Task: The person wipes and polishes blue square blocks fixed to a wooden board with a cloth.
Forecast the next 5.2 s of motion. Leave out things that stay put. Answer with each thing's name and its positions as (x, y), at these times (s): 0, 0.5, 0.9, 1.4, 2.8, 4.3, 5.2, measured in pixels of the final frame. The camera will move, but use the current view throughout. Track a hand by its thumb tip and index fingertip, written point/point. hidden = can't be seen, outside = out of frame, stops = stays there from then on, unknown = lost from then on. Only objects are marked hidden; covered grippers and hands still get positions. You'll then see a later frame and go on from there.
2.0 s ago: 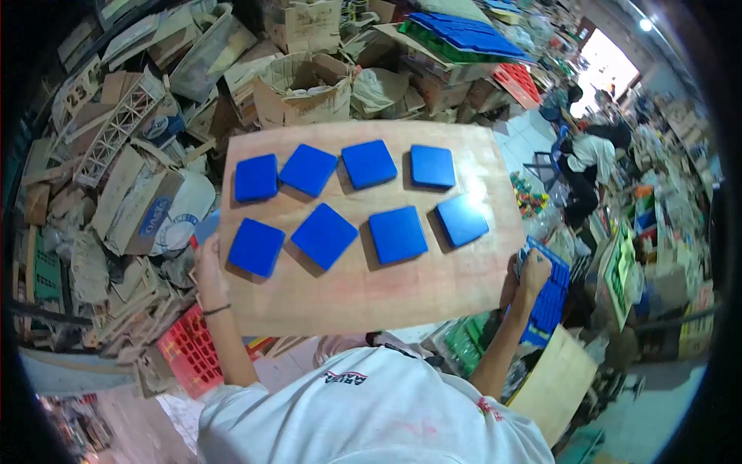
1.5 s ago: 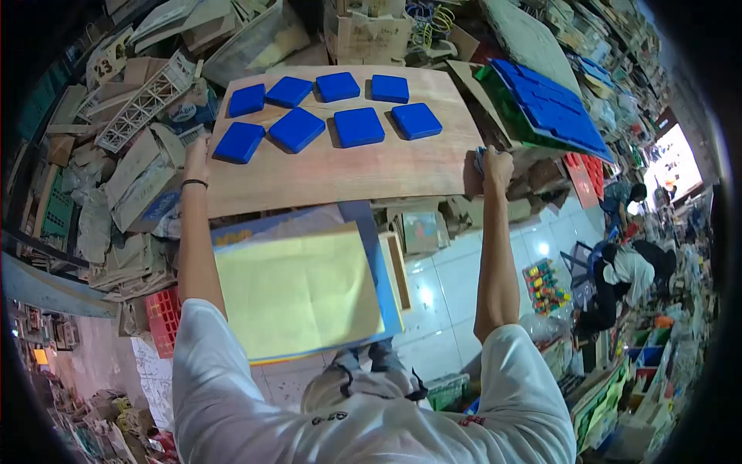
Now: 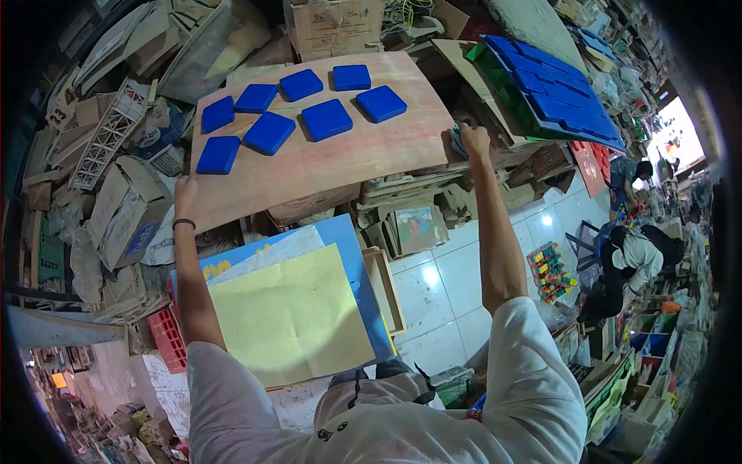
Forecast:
wooden board with blue square blocks: (322, 133) (358, 121) (383, 122) (386, 121) (398, 115) (399, 113) (376, 101)
light blue cloth: (458, 142) (494, 129) (507, 139) (509, 140) (520, 148) (487, 156) hidden
left hand: (191, 172)/(193, 185) (217, 157)/(220, 169) (247, 145)/(242, 152) (254, 146)/(248, 153) (277, 146)/(268, 152) (269, 171)/(275, 182) (216, 433)/(222, 430)
right hand: (460, 122)/(469, 131) (502, 117)/(507, 126) (516, 127)/(520, 135) (517, 127)/(520, 134) (530, 135)/(532, 140) (494, 142)/(488, 144) (443, 363)/(448, 364)

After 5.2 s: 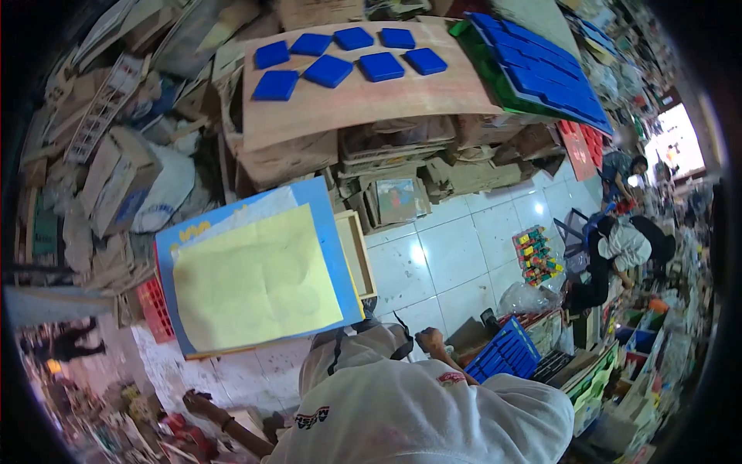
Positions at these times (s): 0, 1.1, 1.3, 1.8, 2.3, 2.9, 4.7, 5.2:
light blue cloth: hidden hidden hidden hidden (119, 364) (79, 352) hidden (62, 369)
left hand: (189, 391)/(194, 389) (277, 448)/(282, 445) (276, 453)/(281, 450) (222, 455)/(224, 453) (168, 430)/(170, 431) (126, 411)/(129, 412) (77, 394)/(78, 393) (78, 394)/(79, 394)
right hand: (415, 333)/(421, 334) (290, 357)/(294, 357) (247, 359)/(251, 358) (177, 355)/(178, 353) (120, 367)/(121, 365) (78, 352)/(80, 352) (72, 360)/(73, 359) (61, 369)/(62, 369)

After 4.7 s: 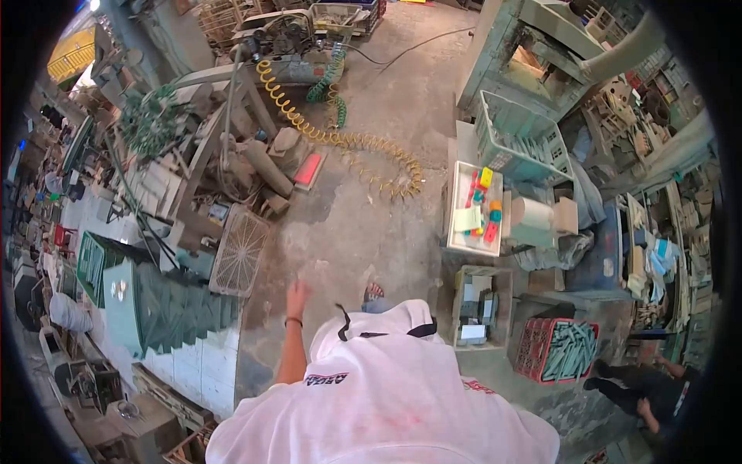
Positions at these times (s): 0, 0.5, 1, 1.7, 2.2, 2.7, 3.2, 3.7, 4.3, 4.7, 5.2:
light blue cloth: hidden (433, 136) hidden hidden (464, 9) (473, 10) (480, 11) (486, 12) hidden hidden hidden
left hand: (302, 295)/(304, 297) (313, 167)/(312, 174) (358, 64)/(356, 66) outside (405, 7)/(404, 9) outside outside outside outside outside outside
right hand: (439, 333)/(440, 334) (434, 128)/(434, 131) (447, 85)/(447, 87) (450, 43)/(450, 46) (467, 7)/(468, 9) (465, 9)/(466, 12) (479, 4)/(479, 5) (488, 12)/(488, 12) (514, 7)/(513, 7) (521, 2)/(521, 4) (524, 5)/(524, 6)

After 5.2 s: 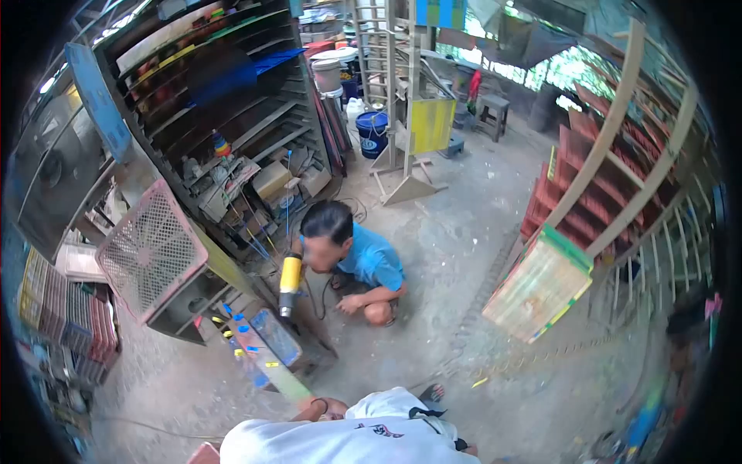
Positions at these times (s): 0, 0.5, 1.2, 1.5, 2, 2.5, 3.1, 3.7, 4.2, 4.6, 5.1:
light blue cloth: hidden (514, 268) (455, 170) (404, 121) (341, 75) (300, 30) (271, 24) stops
left hand: (355, 417)/(355, 418) (413, 327)/(413, 324) (393, 203)/(396, 205) (381, 164)/(384, 165) (335, 150)/(337, 151) (284, 117)/(286, 120) (238, 35)/(240, 39) (229, 30)/(227, 30) stops
right hand: (480, 439)/(478, 440) (512, 254)/(512, 254) (449, 164)/(448, 165) (396, 117)/(395, 119) (331, 71)/(328, 76) (297, 19)/(291, 23) (271, 13)/(266, 18) stops

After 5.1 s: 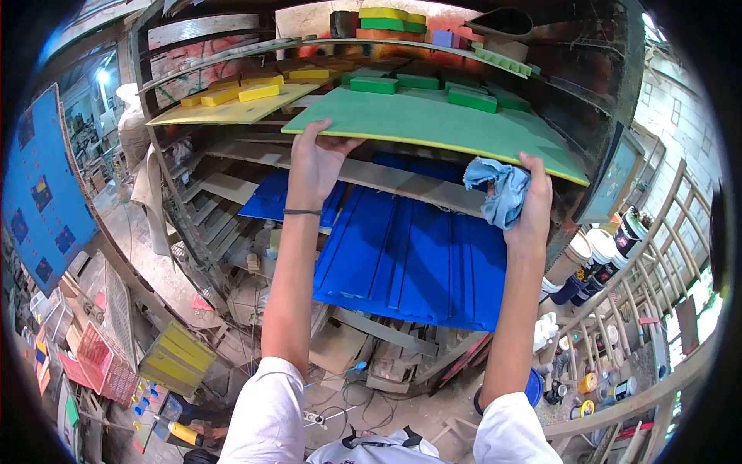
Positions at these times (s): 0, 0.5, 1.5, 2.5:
light blue cloth: (500, 190) (510, 177) (522, 236) hidden
green board with green blocks: (431, 115) (436, 111) (446, 128) outside
left hand: (326, 117)/(340, 105) (325, 103)/(336, 91) (220, 140)/(239, 119) unknown
right hand: (525, 152)/(512, 154) (534, 138)/(526, 141) (572, 188)/(555, 182) unknown

